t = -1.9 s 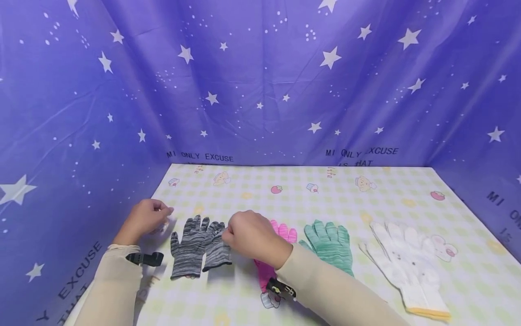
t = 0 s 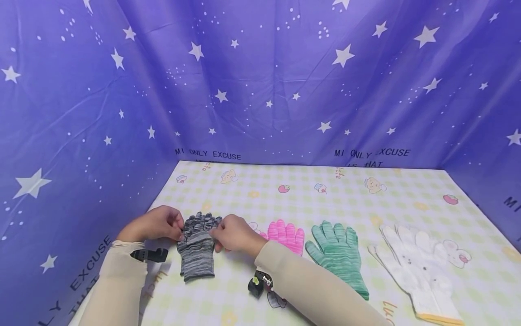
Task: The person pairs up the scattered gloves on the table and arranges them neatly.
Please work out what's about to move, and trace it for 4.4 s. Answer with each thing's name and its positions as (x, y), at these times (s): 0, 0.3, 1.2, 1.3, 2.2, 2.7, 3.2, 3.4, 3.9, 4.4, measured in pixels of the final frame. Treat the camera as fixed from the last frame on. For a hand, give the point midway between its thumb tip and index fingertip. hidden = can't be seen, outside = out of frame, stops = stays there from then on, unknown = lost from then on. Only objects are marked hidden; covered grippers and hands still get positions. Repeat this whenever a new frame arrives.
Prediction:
gray striped glove: (199, 248) (201, 248) (200, 243) (200, 243) (201, 237) (199, 237) (201, 233) (201, 236) (215, 243) (234, 255)
left hand: (187, 236) (189, 231) (196, 233) (196, 235) (196, 221) (197, 224) (198, 232) (199, 248) (212, 256) (232, 269)
right hand: (220, 240) (226, 239) (224, 239) (223, 240) (227, 225) (214, 230) (209, 251) (210, 251) (224, 261) (245, 275)

